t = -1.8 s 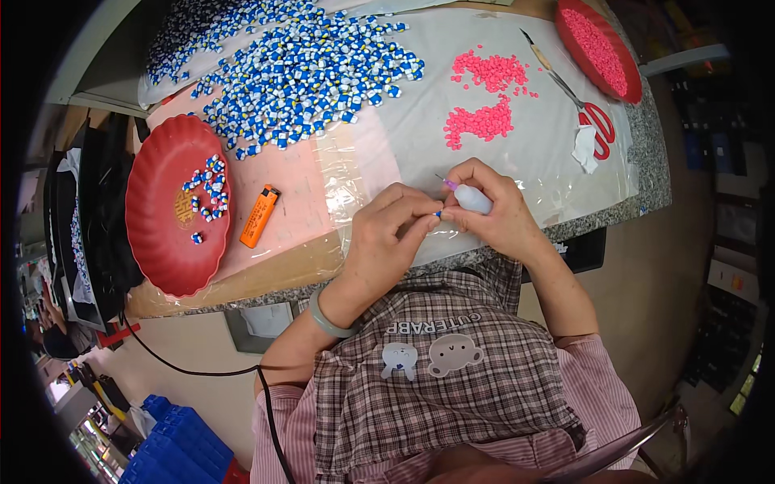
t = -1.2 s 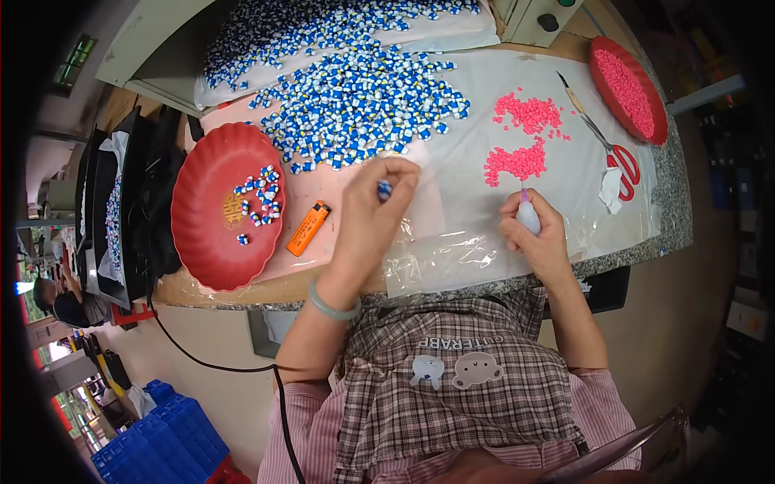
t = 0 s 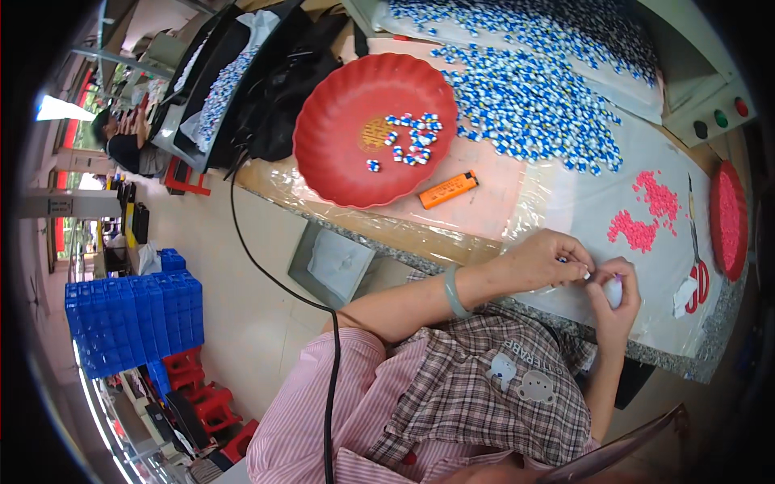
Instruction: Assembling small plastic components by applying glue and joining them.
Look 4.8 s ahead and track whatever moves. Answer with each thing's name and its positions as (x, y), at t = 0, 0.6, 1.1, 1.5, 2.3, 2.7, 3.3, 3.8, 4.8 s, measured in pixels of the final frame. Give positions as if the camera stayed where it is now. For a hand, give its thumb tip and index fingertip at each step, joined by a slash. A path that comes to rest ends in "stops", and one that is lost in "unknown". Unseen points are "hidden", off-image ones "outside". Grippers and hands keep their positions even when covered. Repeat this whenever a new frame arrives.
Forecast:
small glue bottle with purple nozzle: (613, 290) (638, 285) (636, 297) (634, 297) (645, 296) (636, 271) (619, 251) (624, 263) (618, 263)
blue and white plastic figure: (586, 273) (578, 257) (579, 266) stops
left hand: (583, 272)/(586, 269) (572, 264)/(583, 253) (575, 272)/(582, 259) (567, 272)/(576, 257) stops
right hand: (586, 284)/(597, 277) (629, 283)/(647, 266) (634, 293)/(659, 265) (626, 295)/(657, 266) (637, 293)/(655, 272) (623, 263)/(635, 253) (615, 251)/(622, 238) (618, 266)/(623, 249) (613, 265)/(618, 253)

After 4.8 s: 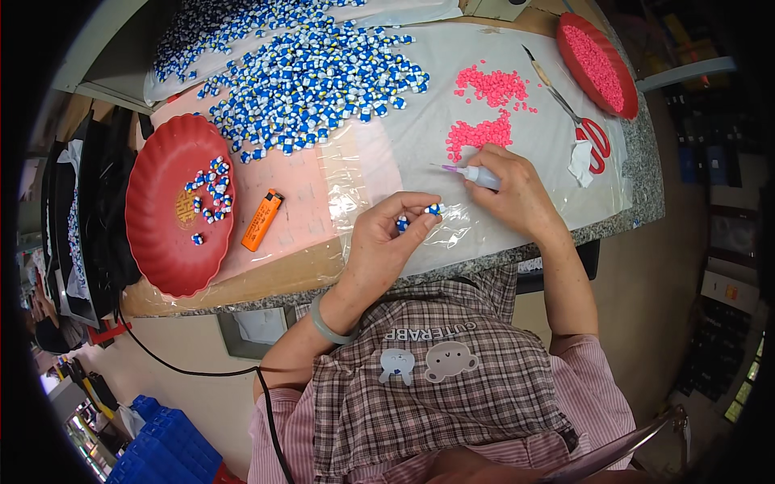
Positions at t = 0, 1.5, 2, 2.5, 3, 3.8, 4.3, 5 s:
small glue bottle with purple nozzle: (482, 177) (481, 198) (491, 194) (491, 193) (492, 189) (512, 196) (502, 211) (495, 215)
blue and white plastic figure: hidden hidden hidden hidden (369, 137) (424, 212) stops
left hand: (428, 220)/(432, 201) (430, 218)/(436, 209) (369, 129)/(359, 114) (366, 147)/(360, 141) (367, 144)/(364, 136) (422, 219)/(423, 199) (424, 224)/(425, 206) (425, 224)/(424, 207)
right hand: (477, 183)/(476, 168) (449, 215)/(458, 194) (463, 201)/(469, 193) (463, 200)/(469, 193) (478, 195)/(481, 173) (499, 198)/(510, 158) (494, 210)/(508, 163) (477, 222)/(500, 171)

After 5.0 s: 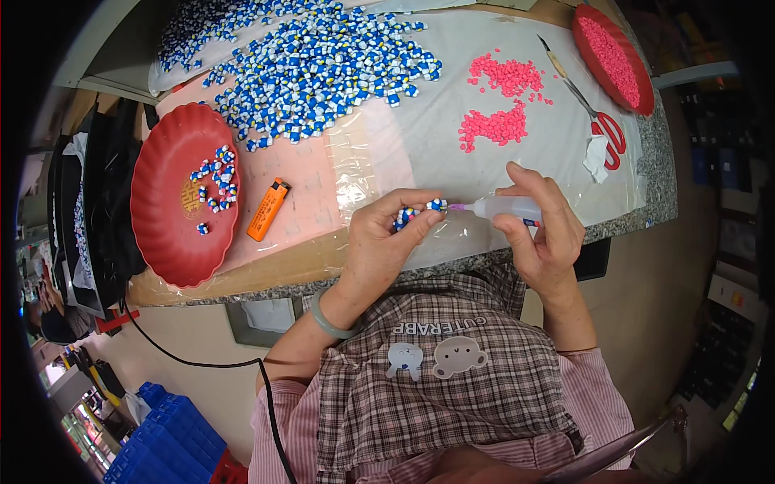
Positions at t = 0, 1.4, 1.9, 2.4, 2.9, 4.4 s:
small glue bottle with purple nozzle: (509, 209) (489, 155) (499, 156) (504, 162) (494, 167) (484, 198)
right hand: (490, 217)/(515, 163) (482, 161)/(483, 142) (484, 160)/(489, 146) (494, 163)/(495, 151) (495, 173)/(483, 156) (455, 214)/(462, 200)

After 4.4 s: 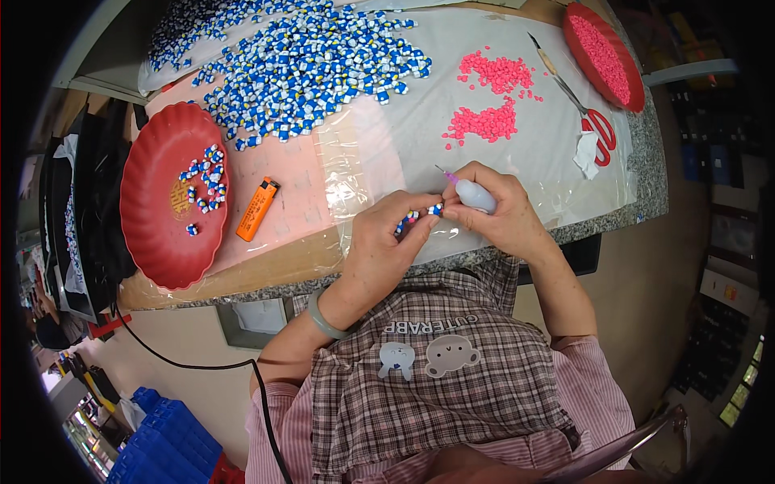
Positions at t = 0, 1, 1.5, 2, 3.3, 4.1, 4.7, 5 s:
small glue bottle with purple nozzle: (475, 195) (479, 183) (487, 176) (492, 177) (505, 203) (519, 163) (465, 150) (462, 149)
handful of blue and white plastic figures: (406, 221) (400, 208) (379, 169) (357, 131) (393, 218) (389, 213) (380, 220) (379, 221)
blue and white plastic figure: hidden hidden (380, 97) hidden (430, 202) (422, 199) (416, 207) (416, 205)
left hand: (431, 219)/(435, 202) (419, 210)/(427, 192) (377, 104)/(373, 95) (389, 118)/(383, 116) (426, 213)/(433, 189) (417, 210)/(425, 187) (411, 216)/(419, 193) (411, 216)/(420, 191)
right hand: (446, 212)/(453, 197) (445, 205)/(451, 172) (462, 186)/(461, 176) (478, 182)/(475, 162) (488, 209)/(511, 157) (498, 173)/(512, 147) (457, 149)/(460, 136) (453, 152)/(457, 139)

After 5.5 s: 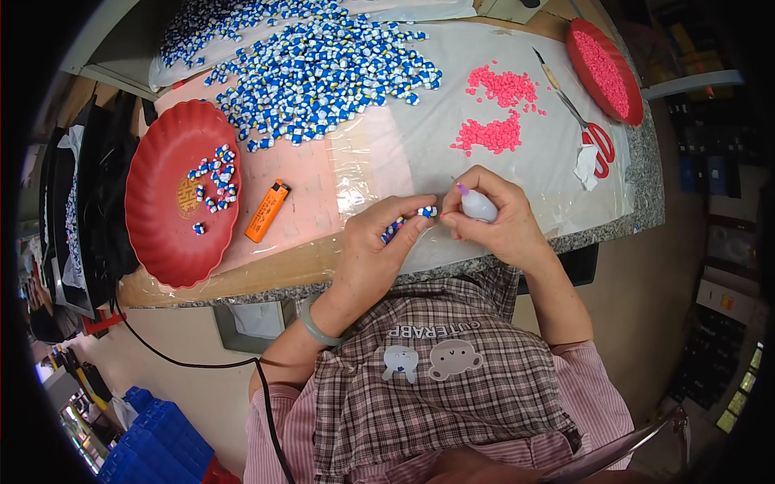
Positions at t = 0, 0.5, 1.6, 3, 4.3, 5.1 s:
small glue bottle with purple nozzle: (477, 204) (469, 206) (479, 198) (502, 188) (510, 203) (502, 205)
handful of blue and white plastic figures: (391, 230) hidden (405, 230) (395, 180) (397, 213) (397, 212)
blue and white plastic figure: hidden hidden hidden (427, 152) (433, 200) (432, 199)
left hand: (422, 218)/(428, 199) (429, 226)/(436, 207) (441, 221)/(449, 203) (410, 146)/(433, 142) (431, 209)/(431, 193) (430, 208)/(432, 190)
right hand: (448, 218)/(455, 204) (441, 220)/(449, 200) (447, 219)/(458, 198) (500, 183)/(492, 165) (501, 204)/(516, 159) (488, 208)/(508, 166)

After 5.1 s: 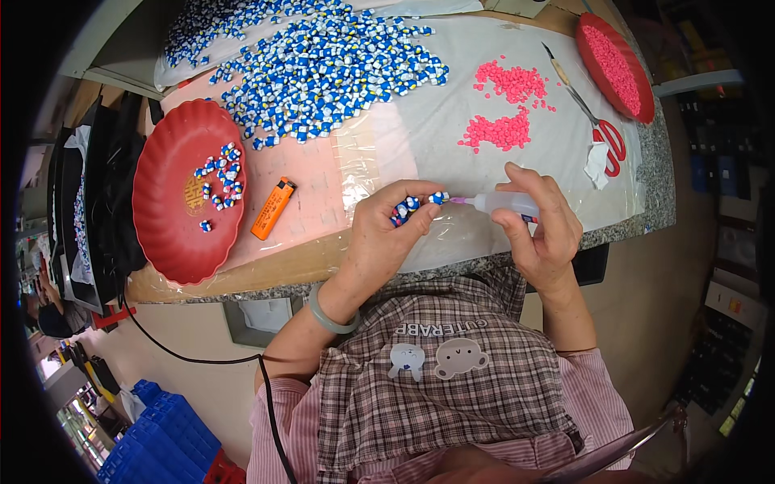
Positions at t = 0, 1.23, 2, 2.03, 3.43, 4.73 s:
small glue bottle with purple nozzle: (509, 204) (511, 162) (509, 163) (509, 164) (481, 193) (493, 188)
handful of blue and white plastic figures: (403, 211) hidden (403, 209) (402, 209) (422, 220) hidden
right hand: (495, 208)/(515, 165) (499, 165)/(503, 152) (510, 169)/(503, 150) (510, 170)/(504, 151) (452, 213)/(463, 191) (466, 200)/(472, 193)

